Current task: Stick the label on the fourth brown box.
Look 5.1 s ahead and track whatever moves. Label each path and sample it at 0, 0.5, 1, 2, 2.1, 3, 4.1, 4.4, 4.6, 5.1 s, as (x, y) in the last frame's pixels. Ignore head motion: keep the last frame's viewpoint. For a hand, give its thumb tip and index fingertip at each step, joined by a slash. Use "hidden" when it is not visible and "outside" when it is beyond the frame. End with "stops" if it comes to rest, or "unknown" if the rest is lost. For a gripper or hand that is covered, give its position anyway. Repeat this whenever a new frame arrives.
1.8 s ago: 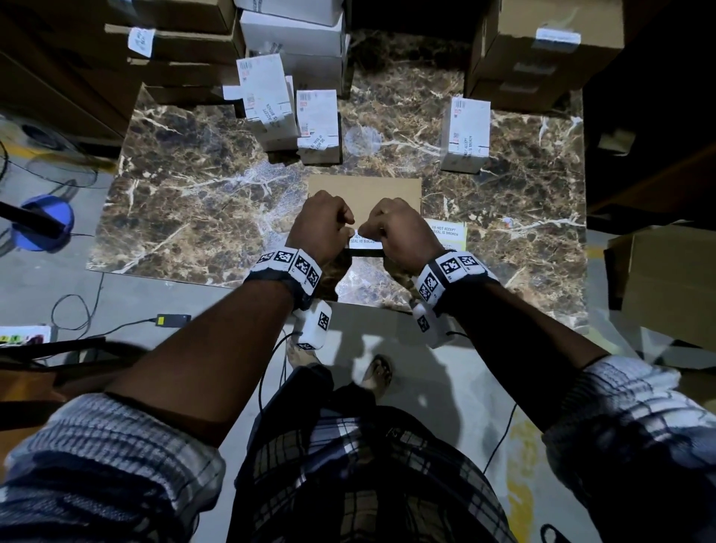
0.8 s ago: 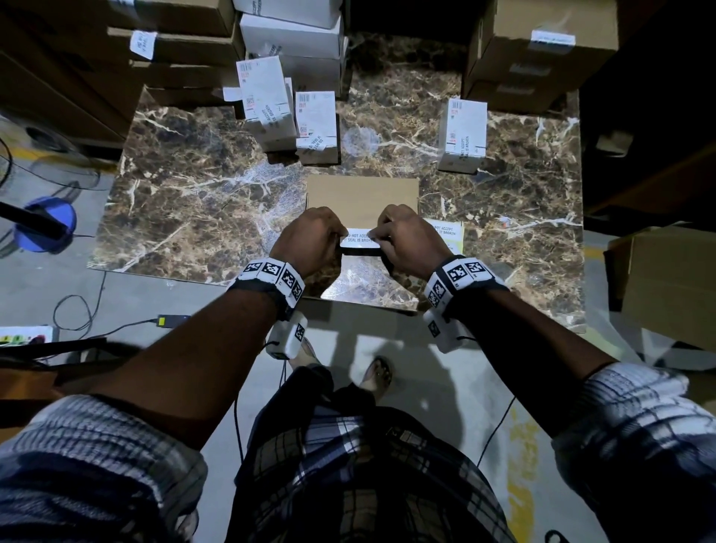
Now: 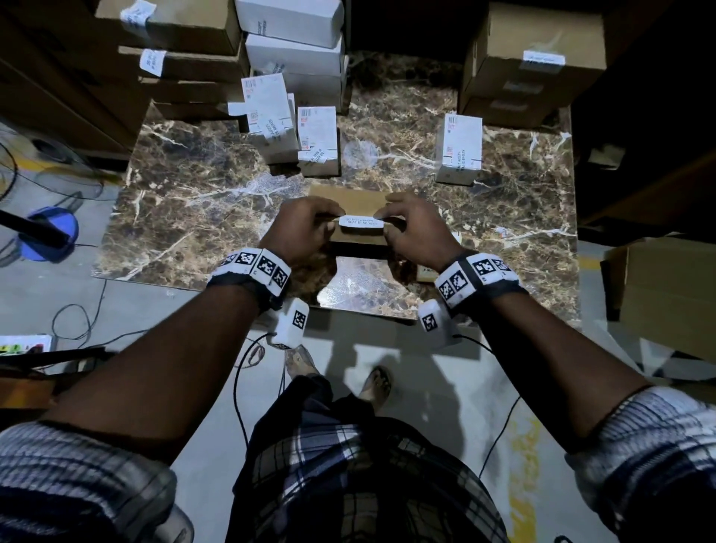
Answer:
white seal label: (361, 223) (365, 207) (362, 208) (360, 209) (359, 211) (366, 212) (361, 195) (367, 197) (361, 196) (367, 190)
left hand: (327, 224)/(340, 213) (329, 209)/(339, 204) (330, 205)/(340, 202) (346, 206)/(346, 185) (346, 206)/(345, 181) (350, 201)/(344, 183) (341, 192)/(348, 176) (360, 194)/(351, 180) (345, 195)/(349, 176) (334, 220)/(345, 207)
right hand: (389, 229)/(377, 218) (382, 181)/(392, 214) (375, 201)/(379, 208) (361, 196)/(380, 211) (360, 197)/(381, 212) (365, 218)/(376, 210) (372, 213)/(372, 204) (377, 222)/(373, 210) (375, 223)/(374, 211) (383, 216)/(384, 209)

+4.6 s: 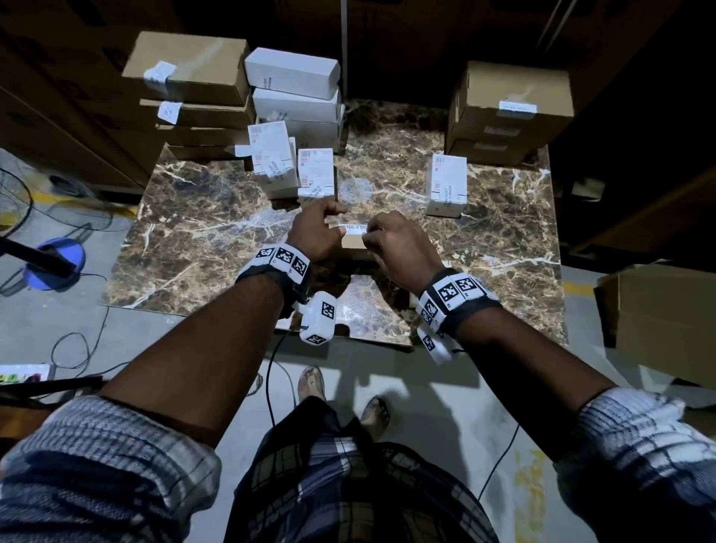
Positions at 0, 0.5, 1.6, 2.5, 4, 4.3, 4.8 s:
plain brown cardboard box: (355, 241) (357, 237) (362, 235) (432, 124) (512, 88) (529, 81) (529, 81)
white seal label: (355, 230) (359, 224) (362, 222) (425, 132) (528, 86) stops
left hand: (341, 228)/(344, 211) (331, 251)/(341, 239) (340, 223)/(320, 222) (382, 129)/(382, 100) (448, 97)/(456, 70) (346, 95)/(345, 67) (148, 112)/(143, 92)
right hand: (369, 253)/(367, 242) (375, 247)/(376, 241) (380, 226)/(401, 212) (436, 149)/(446, 131) (534, 93)/(538, 67) (383, 100)/(383, 75) (216, 113)/(218, 86)

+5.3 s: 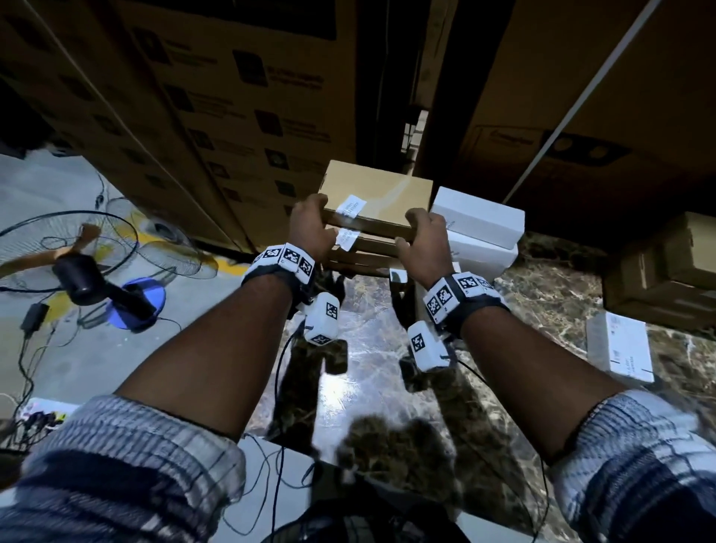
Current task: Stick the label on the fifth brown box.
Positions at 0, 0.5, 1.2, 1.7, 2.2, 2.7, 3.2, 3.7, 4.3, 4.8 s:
brown cardboard box with tape streak: (375, 198) (378, 197) (571, 367) (526, 431) (515, 419) (514, 416) (514, 420) (513, 419) (516, 422) (520, 428)
white seal label: (350, 207) (354, 203) (554, 380) (508, 446) (497, 446) (495, 444) (500, 452) (519, 461) (548, 453) (573, 445)
left hand: (329, 231)/(321, 200) (338, 212)/(328, 194) (529, 394)/(522, 368) (470, 458)/(480, 436) (473, 462)/(471, 436) (485, 460)/(474, 442) (482, 457)/(481, 458) (472, 460)/(476, 438) (491, 438)/(482, 410) (493, 426)/(477, 416)
right hand: (401, 239)/(407, 216) (409, 229)/(418, 207) (623, 419)/(636, 393) (572, 485)/(578, 463) (541, 478)/(547, 456) (504, 470)/(517, 439) (506, 463)/(509, 434) (522, 466)/(527, 467) (553, 456)/(566, 464) (582, 455)/(590, 469)

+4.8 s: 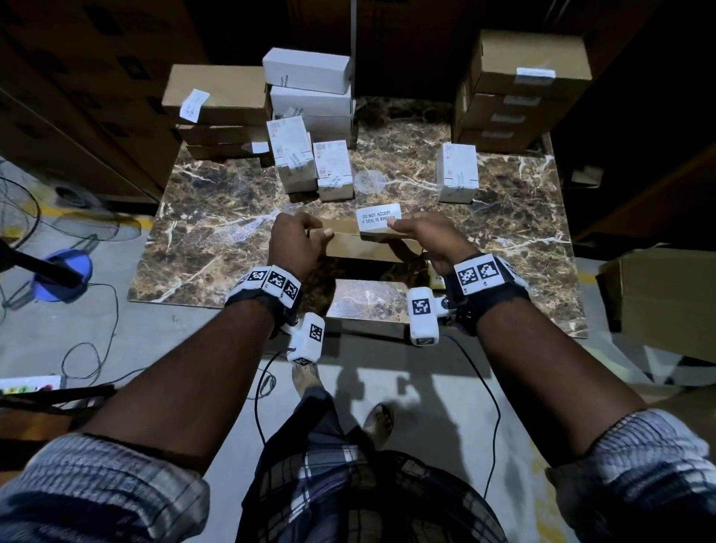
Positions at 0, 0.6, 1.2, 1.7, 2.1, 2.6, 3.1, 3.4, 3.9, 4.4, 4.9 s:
white seal label: (378, 217) (371, 234) (365, 243) (366, 268) stops
left hand: (328, 228)/(319, 228) (328, 258)/(323, 239) (348, 250)/(343, 239) (352, 262)/(353, 263) (351, 260)/(348, 261) (347, 256)/(351, 261) (350, 254)/(352, 259) (352, 255)/(352, 257) (353, 257)/(344, 245) (349, 255)/(341, 243) (345, 254)/(340, 243)
right hand: (388, 224)/(393, 231) (382, 237)/(386, 245) (376, 244)/(377, 249) (381, 259)/(384, 256) (379, 258)/(380, 264) (379, 258)/(384, 261) (380, 256)/(382, 260) (384, 257)/(382, 261) (378, 259)/(383, 260) (363, 255)/(390, 251) (372, 254)/(393, 249)

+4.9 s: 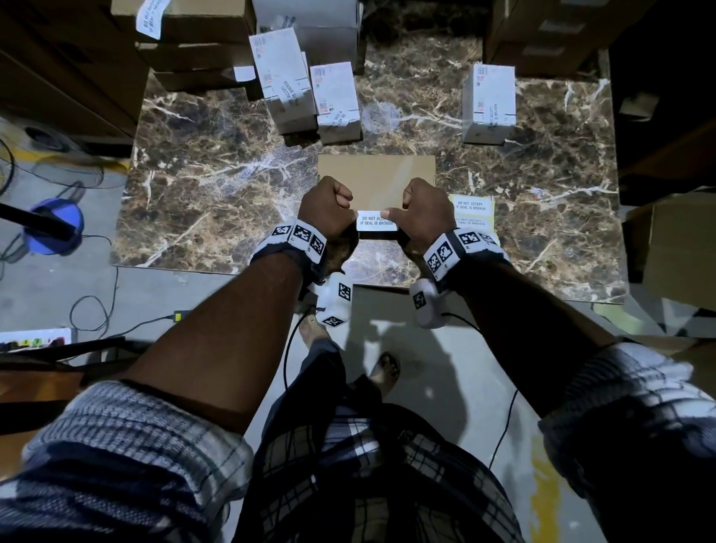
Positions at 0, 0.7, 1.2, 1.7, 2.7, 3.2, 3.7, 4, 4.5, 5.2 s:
white seal label: (376, 221) (375, 221) (376, 221) (375, 221) (377, 220) (382, 183) (377, 176) (375, 170) (372, 174) (379, 173)
left hand: (352, 211)/(346, 198) (351, 213)/(346, 198) (349, 211)/(354, 208) (357, 232)/(360, 225) (327, 226)/(346, 207) (341, 181)/(349, 173) (340, 175)/(349, 169) (339, 174)/(357, 167) (341, 173)/(354, 169) (362, 175)/(361, 150)
right hand: (383, 211)/(408, 204) (381, 210)/(407, 207) (399, 217)/(389, 210) (390, 219)/(391, 227) (407, 235)/(392, 213) (409, 186)/(394, 177) (391, 156)/(399, 181) (377, 158)/(379, 166) (371, 165)/(371, 163) (391, 174)/(386, 152)

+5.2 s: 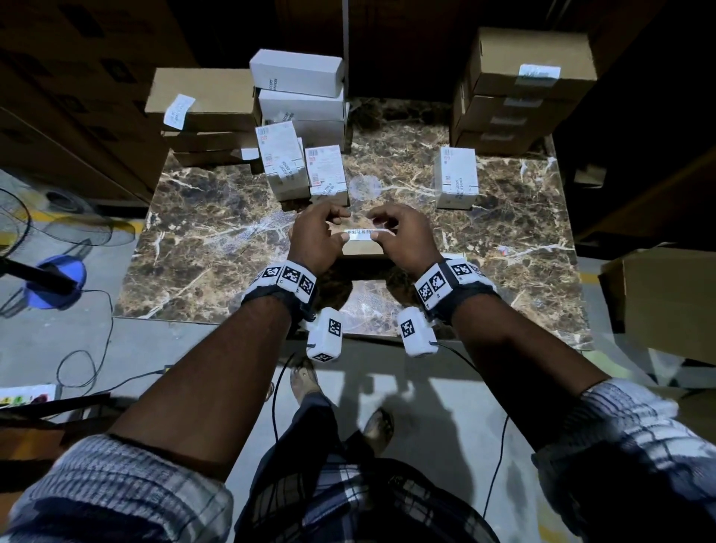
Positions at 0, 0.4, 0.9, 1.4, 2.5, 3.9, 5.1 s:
brown cardboard box with tape streak: (362, 243) (365, 242) (364, 242) (363, 236) (363, 232) (364, 237) (429, 175)
white seal label: (361, 234) (359, 233) (354, 233) (365, 226) (362, 219) (365, 219) (433, 184)
left hand: (347, 236)/(346, 216) (348, 235)/(341, 207) (346, 235)/(343, 208) (344, 255)/(358, 225) (342, 245)/(350, 232) (338, 229)/(334, 230) (388, 178)/(392, 161)
right hand: (372, 235)/(367, 217) (377, 253)/(370, 248) (381, 260)/(366, 239) (379, 247)/(372, 239) (384, 243)/(380, 236) (384, 230)/(393, 230) (452, 208)/(464, 188)

